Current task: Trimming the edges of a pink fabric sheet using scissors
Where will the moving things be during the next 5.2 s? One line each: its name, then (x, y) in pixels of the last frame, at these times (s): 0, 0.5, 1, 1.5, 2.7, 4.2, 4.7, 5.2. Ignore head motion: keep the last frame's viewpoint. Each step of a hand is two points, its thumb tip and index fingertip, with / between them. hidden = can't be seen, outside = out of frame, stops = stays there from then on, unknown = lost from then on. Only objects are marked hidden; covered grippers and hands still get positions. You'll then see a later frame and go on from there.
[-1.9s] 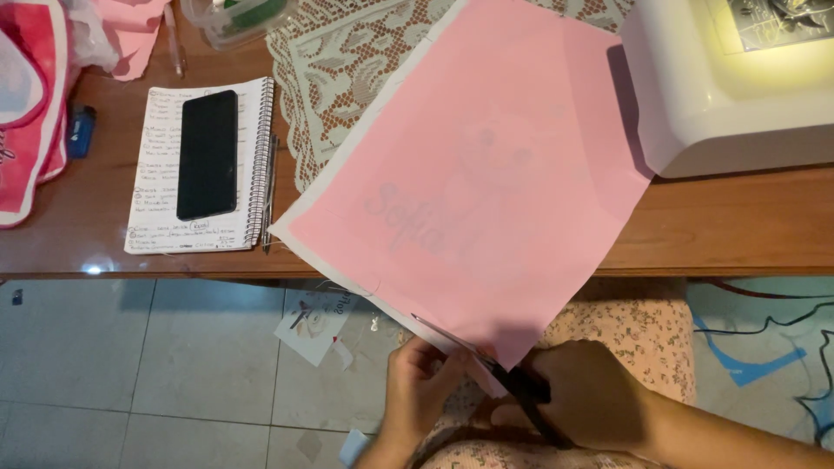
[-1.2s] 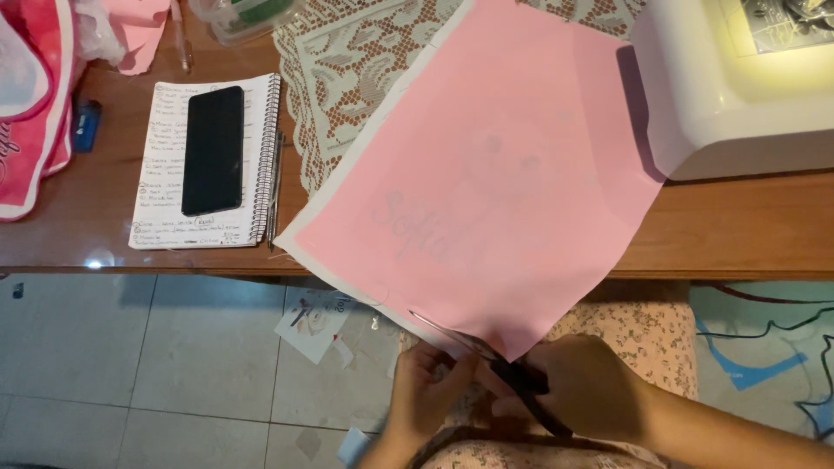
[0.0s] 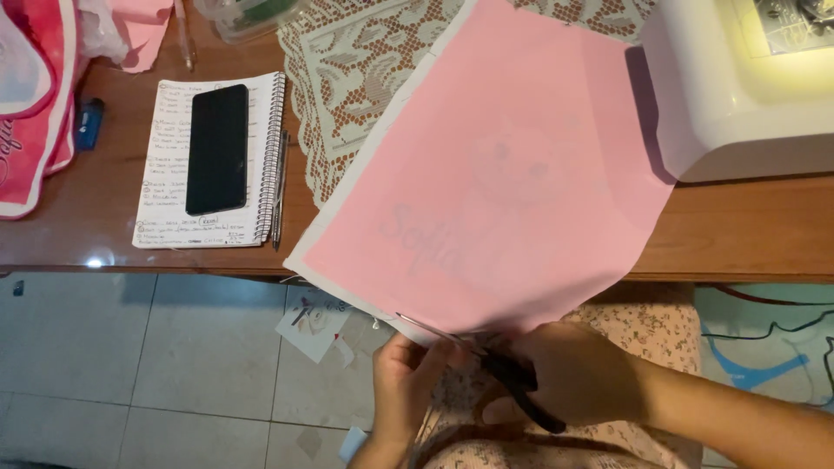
black and red scissors: (490, 360) (483, 356) (481, 356) (472, 351) (444, 344) (409, 332) (398, 331) (388, 328)
left hand: (450, 344)/(458, 355) (448, 345)/(455, 355) (440, 345)/(445, 342) (413, 327)/(421, 326) (420, 337)/(422, 338) (434, 350)/(431, 331) (430, 350)/(428, 331) (430, 355)/(437, 338)
right hand: (489, 416)/(511, 377) (488, 411)/(499, 373) (485, 404)/(517, 375) (472, 407)/(507, 367) (449, 401)/(499, 373) (420, 388)/(464, 363) (424, 373)/(453, 348) (399, 369)/(437, 338)

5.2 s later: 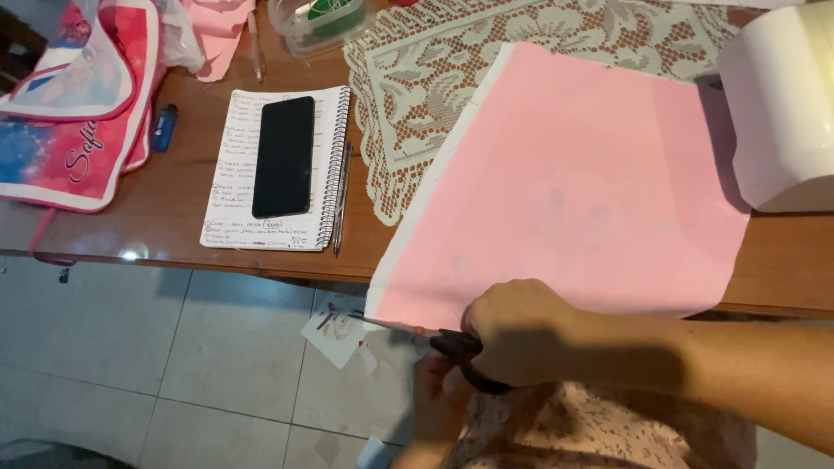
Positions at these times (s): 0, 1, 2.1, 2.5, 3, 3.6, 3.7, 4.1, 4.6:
pink fabric sheet: (563, 195) (566, 195) (529, 160) (546, 161) (542, 157) (541, 161) (542, 161) (541, 170) (543, 175)
black and red scissors: (440, 341) (462, 354) (591, 134) (698, 407) (601, 390) (595, 390) (594, 390) stops
left hand: (472, 371)/(480, 354) (391, 337)/(390, 350) (517, 316)/(528, 309) (523, 322)/(540, 328) (547, 339)/(551, 327) (547, 344)/(544, 353) (547, 344)/(541, 357) (565, 357)/(561, 360) (571, 364)/(567, 364)
right hand: (453, 384)/(489, 354) (507, 364)/(521, 344) (565, 201)/(592, 170) (695, 461)/(677, 424) (591, 464)/(636, 446) (588, 448)/(647, 439) (590, 444)/(645, 443) (585, 446)/(622, 433) (584, 444)/(626, 429)

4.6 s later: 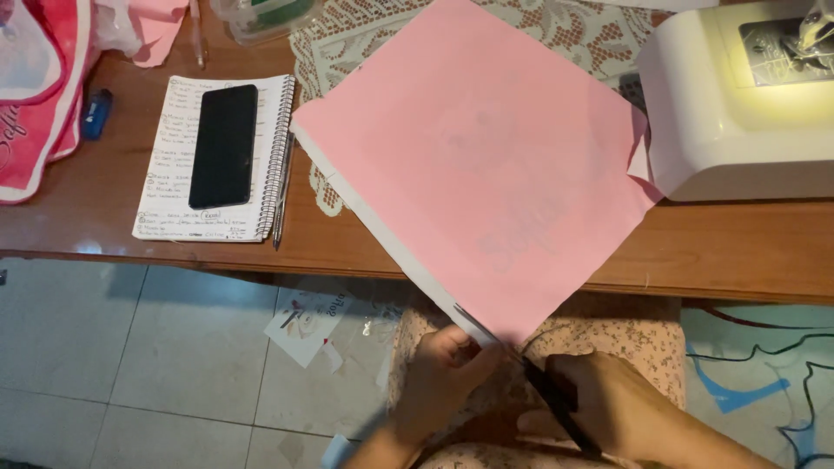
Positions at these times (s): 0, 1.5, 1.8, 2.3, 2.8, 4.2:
pink fabric sheet: (480, 167) (481, 171) (481, 171) (481, 171) (472, 177) (479, 186)
black and red scissors: (528, 367) (527, 352) (528, 351) (526, 360) (521, 362) (508, 356)
spiral notebook: (215, 158) (214, 158) (201, 148) (175, 143) stops
black smartphone: (224, 146) (222, 146) (209, 137) (182, 131) stops
left hand: (505, 349)/(503, 349) (316, 216)/(309, 184) (265, 179)/(268, 144) (319, 271)/(335, 290) (477, 333)/(470, 339) (489, 351)/(486, 349)
right hand: (518, 425)/(557, 409) (534, 389)/(583, 385) (530, 385)/(584, 380) (528, 403)/(544, 401) (521, 408)/(552, 400) (512, 404)/(534, 393)

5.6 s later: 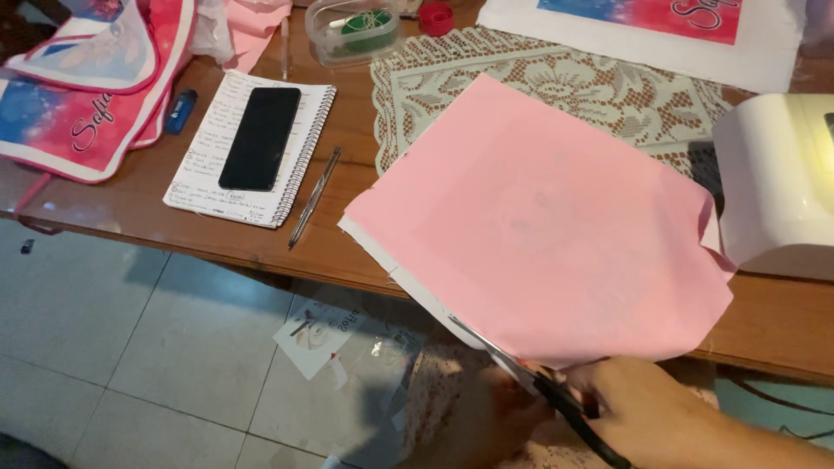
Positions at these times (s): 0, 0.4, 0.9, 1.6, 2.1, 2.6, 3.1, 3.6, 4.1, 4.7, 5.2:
black and red scissors: (540, 382) (532, 378) (524, 376) (520, 382) (509, 374) (503, 370) (492, 365) (479, 359) (462, 352) (448, 346) (430, 335)
left hand: (562, 403)/(567, 397) (564, 397)/(555, 405) (556, 400)/(565, 394) (466, 347)/(467, 362) (469, 353)/(467, 364) (478, 360)/(470, 375) (481, 360)/(487, 363) (488, 360)/(492, 366) (489, 375)/(492, 363) (483, 357)/(494, 362) (489, 372)/(498, 373)
right hand: (537, 436)/(586, 430) (531, 434)/(580, 427) (524, 434)/(578, 423) (522, 435)/(574, 420) (511, 430)/(560, 417) (504, 423)/(551, 414) (495, 418)/(530, 407) (481, 411)/(521, 398) (466, 402)/(510, 388) (456, 395)/(508, 378) (444, 388)/(485, 369)

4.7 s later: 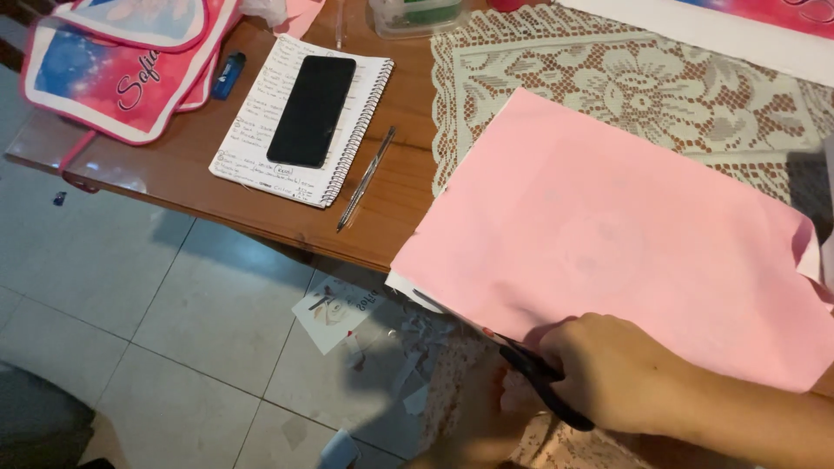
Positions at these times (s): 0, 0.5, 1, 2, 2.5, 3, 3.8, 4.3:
pink fabric sheet: (610, 245) (608, 243) (604, 245) (603, 242) (603, 246) (603, 246) (557, 252) (601, 247)
black and red scissors: (506, 350) (486, 336) (471, 330) (451, 320) (453, 329) (469, 312) (613, 72) (639, 69)
left hand: (545, 366)/(554, 372) (537, 377)/(546, 379) (548, 379)/(539, 398) (534, 373)/(541, 366) (487, 354)/(488, 355) (439, 324)/(443, 306) (456, 312)/(438, 342) (506, 282)/(501, 221)
right hand: (506, 400)/(562, 388) (493, 391)/(535, 374) (505, 364)/(515, 362) (491, 343)/(500, 347) (497, 349)/(493, 343) (489, 363)/(519, 331) (655, 99)/(651, 84) (624, 288)/(672, 230)

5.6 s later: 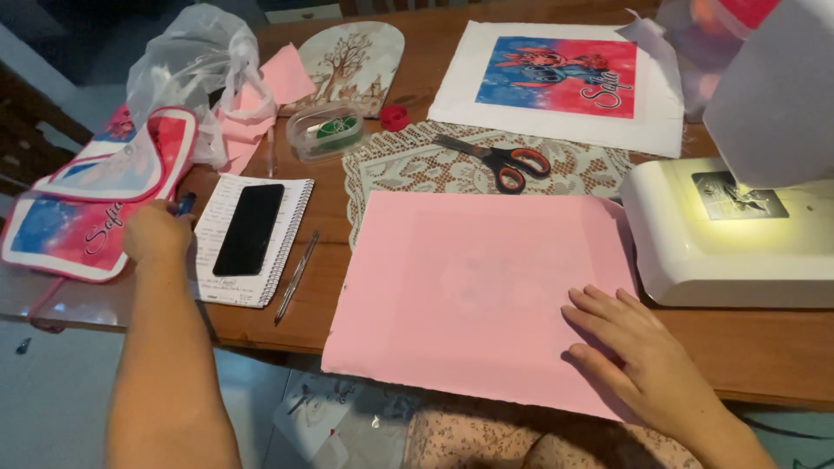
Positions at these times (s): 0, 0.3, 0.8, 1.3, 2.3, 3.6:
blue lighter: (184, 206) (176, 205) (416, 313) (487, 433) (358, 392) (367, 394)
left hand: (187, 217)/(172, 211) (177, 214)/(156, 215) (408, 331)/(397, 311) (351, 290)/(354, 267) (362, 296)/(362, 267) (362, 296)/(364, 270)
right hand: (573, 354)/(562, 312) (575, 352)/(563, 313) (493, 371)/(481, 311) (499, 435)/(467, 405) (353, 367)/(356, 402) (373, 358)/(357, 401)

